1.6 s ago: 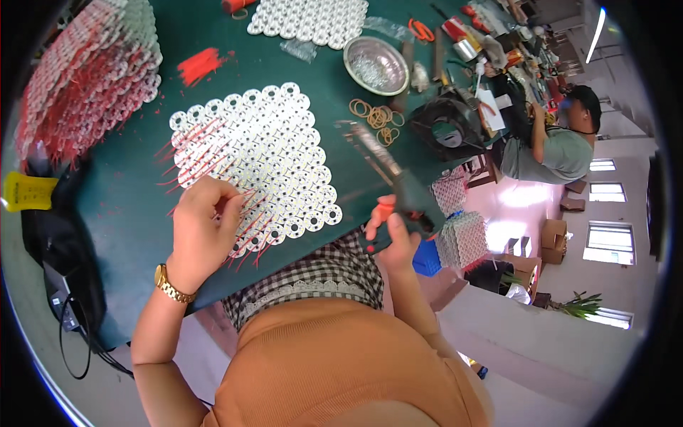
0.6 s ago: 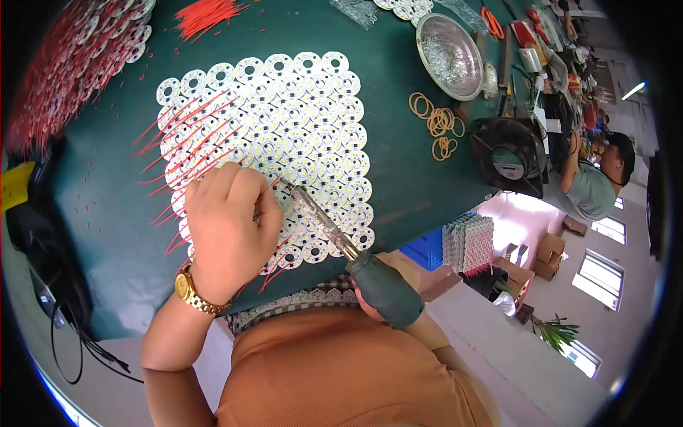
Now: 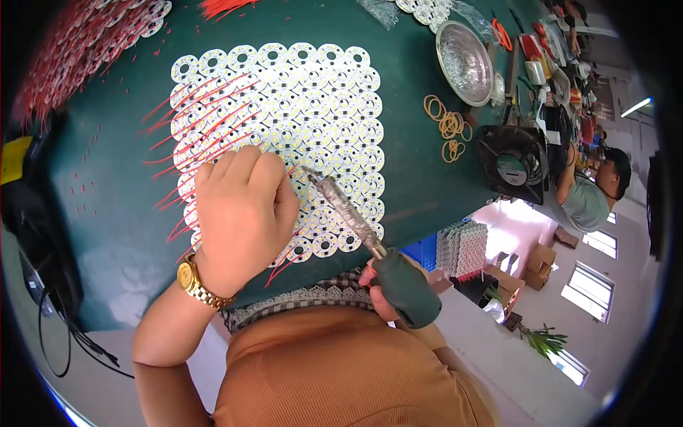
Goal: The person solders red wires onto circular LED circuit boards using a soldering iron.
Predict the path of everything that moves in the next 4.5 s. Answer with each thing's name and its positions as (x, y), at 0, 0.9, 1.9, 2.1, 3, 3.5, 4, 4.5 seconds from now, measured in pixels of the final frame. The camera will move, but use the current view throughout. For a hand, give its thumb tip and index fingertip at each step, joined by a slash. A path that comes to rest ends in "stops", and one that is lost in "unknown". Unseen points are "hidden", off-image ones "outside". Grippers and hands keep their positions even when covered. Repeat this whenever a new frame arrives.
dark green soldering gun: (385, 262) (363, 253) (440, 212) (469, 183) (435, 113) (413, 117) (376, 177) (363, 180)
small bunch of red wires: hidden hidden hidden hidden outside (251, 83) (263, 85) (267, 80)
left hand: (277, 179)/(274, 184) (260, 176)/(258, 178) (267, 174)/(253, 181) (235, 100)/(233, 87) outside (240, 90)/(234, 89) (253, 93)/(245, 93) (254, 89)/(246, 91)
right hand: (359, 276)/(361, 277) (352, 285)/(352, 263) (440, 270)/(405, 231) (487, 244)/(434, 205) (454, 204)/(406, 134) (416, 193)/(381, 141) (369, 237)/(373, 224) (352, 246)/(365, 194)

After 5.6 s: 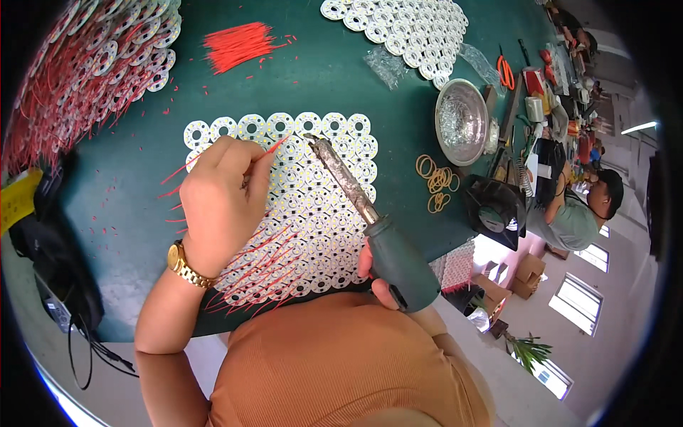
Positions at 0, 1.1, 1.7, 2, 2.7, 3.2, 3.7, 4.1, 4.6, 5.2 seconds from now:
dark green soldering gun: (380, 231) (368, 220) (362, 227) (358, 226) (355, 229) (388, 220) (371, 233) (361, 234) (371, 237) (364, 246)
small bunch of red wires: (272, 148) (275, 149) (279, 134) (279, 136) (279, 138) (274, 137) (279, 161) (279, 161) (281, 160) (277, 174)
left hand: (263, 156)/(255, 159) (266, 158)/(260, 156) (272, 146)/(262, 144) (272, 146)/(262, 144) (276, 144)/(267, 148) (268, 147)/(262, 149) (267, 168)/(259, 171) (269, 170)/(259, 173) (265, 166)/(259, 172) (264, 182)/(259, 186)
right hand: (361, 282)/(363, 236) (349, 276)/(350, 243) (341, 282)/(353, 234) (352, 272)/(357, 265) (345, 271)/(355, 242) (364, 267)/(368, 258) (355, 287)/(360, 253) (351, 283)/(361, 242) (355, 279)/(364, 240) (356, 300)/(360, 257)

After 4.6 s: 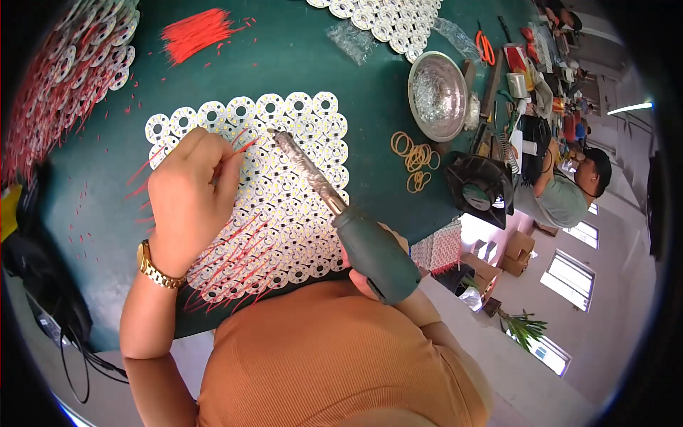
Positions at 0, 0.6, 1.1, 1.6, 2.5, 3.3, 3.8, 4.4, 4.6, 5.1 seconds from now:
dark green soldering gun: (349, 222) (341, 232) (335, 230) (343, 230) (337, 233) (357, 219) (329, 214) (324, 223) (322, 230) (333, 219)
small bunch of red wires: (244, 147) (241, 162) (240, 161) (243, 161) hidden hidden (244, 152) (250, 162) (250, 161) hidden
left hand: (229, 155)/(222, 161) (229, 171)/(223, 176) (228, 170)/(224, 176) (230, 168)/(228, 174) (221, 155)/(215, 157) (229, 145)/(223, 145) (232, 160)/(228, 159) (236, 169)/(234, 166) (237, 166)/(233, 166) (241, 164)/(237, 163)
right hand: (335, 267)/(341, 225) (337, 289)/(337, 243) (333, 278)/(337, 238) (334, 278)/(342, 247) (323, 282)/(329, 272) (340, 278)/(352, 256) (326, 275)/(333, 260) stops

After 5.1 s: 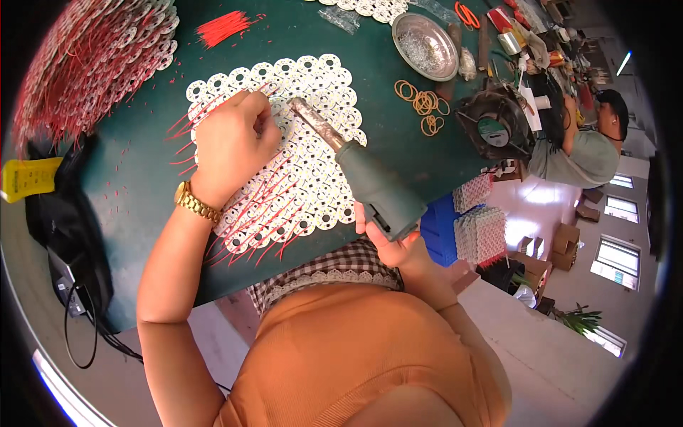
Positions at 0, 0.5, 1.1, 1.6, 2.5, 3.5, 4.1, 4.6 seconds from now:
dark green soldering gun: (353, 160) (419, 164) (430, 157) (442, 150) (442, 134) (433, 141) (428, 147) (380, 172)
small bunch of red wires: hidden hidden hidden hidden hidden (226, 23) (214, 30) (260, 138)
left hand: (265, 119)/(262, 117) (269, 157)/(257, 150) (282, 284)/(294, 268) (233, 292)/(236, 288) (249, 299)/(241, 291) (219, 37)/(219, 36) (210, 35)/(204, 39) (254, 145)/(250, 148)
right hand: (356, 229)/(356, 203) (438, 221)/(396, 184) (458, 205)/(403, 179) (452, 191)/(414, 166) (440, 189)/(422, 155) (417, 186)/(408, 154) (412, 195)/(399, 159) (372, 233)/(361, 194)

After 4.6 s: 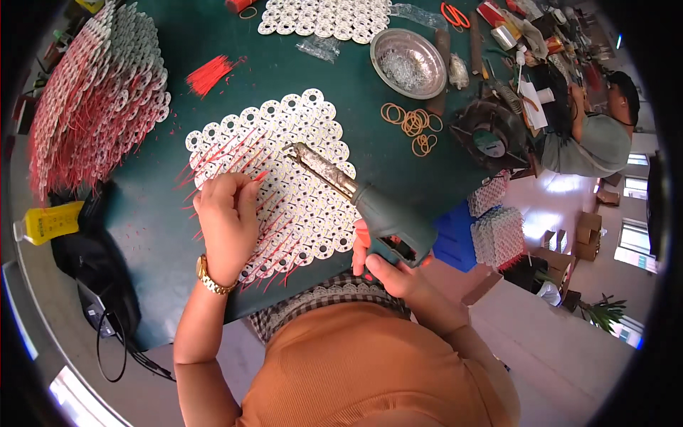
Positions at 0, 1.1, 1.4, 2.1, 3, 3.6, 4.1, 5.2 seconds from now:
dark green soldering gun: (370, 203) (352, 225) (354, 224) (347, 224) (347, 230) (351, 233) (374, 234) (364, 156)
small bunch of red wires: (258, 178) (269, 163) (268, 162) (270, 161) (273, 176) (272, 178) (273, 179) (265, 124)
left hand: (253, 185)/(250, 188) (262, 169)/(255, 172) (263, 170)/(257, 171) (265, 169)/(257, 171) (266, 182)/(259, 183) (264, 183)/(261, 184) (266, 184)/(260, 185) (259, 135)/(256, 136)
right hand: (365, 262)/(354, 225) (346, 276)/(347, 258) (349, 276)/(346, 261) (346, 277)/(343, 257) (349, 285)/(348, 249) (351, 284)/(351, 257) (370, 277)/(363, 269) (369, 210)/(372, 186)

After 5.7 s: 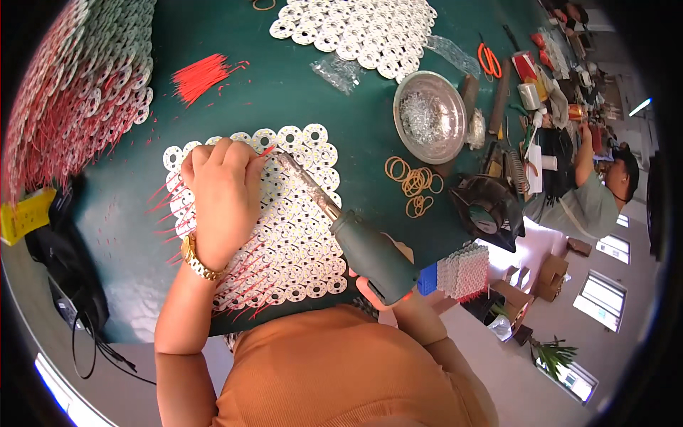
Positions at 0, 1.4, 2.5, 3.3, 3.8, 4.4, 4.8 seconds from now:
dark green soldering gun: (348, 228) (360, 227) (357, 219) (414, 222) (364, 226) (351, 221) (348, 219)
small bunch of red wires: (265, 153) (271, 152) (270, 152) (258, 147) (268, 166) stops
left hand: (255, 159)/(251, 161) (260, 158)/(256, 159) (263, 158)/(255, 159) (248, 160)/(243, 157) (264, 174)/(253, 180) (264, 168)/(254, 176) (266, 167)/(256, 176)
right hand: (344, 278)/(349, 239) (348, 276)/(352, 252) (356, 274)/(354, 261) (402, 282)/(388, 233) (362, 285)/(361, 241) (345, 277)/(350, 257) (344, 278)/(347, 253)

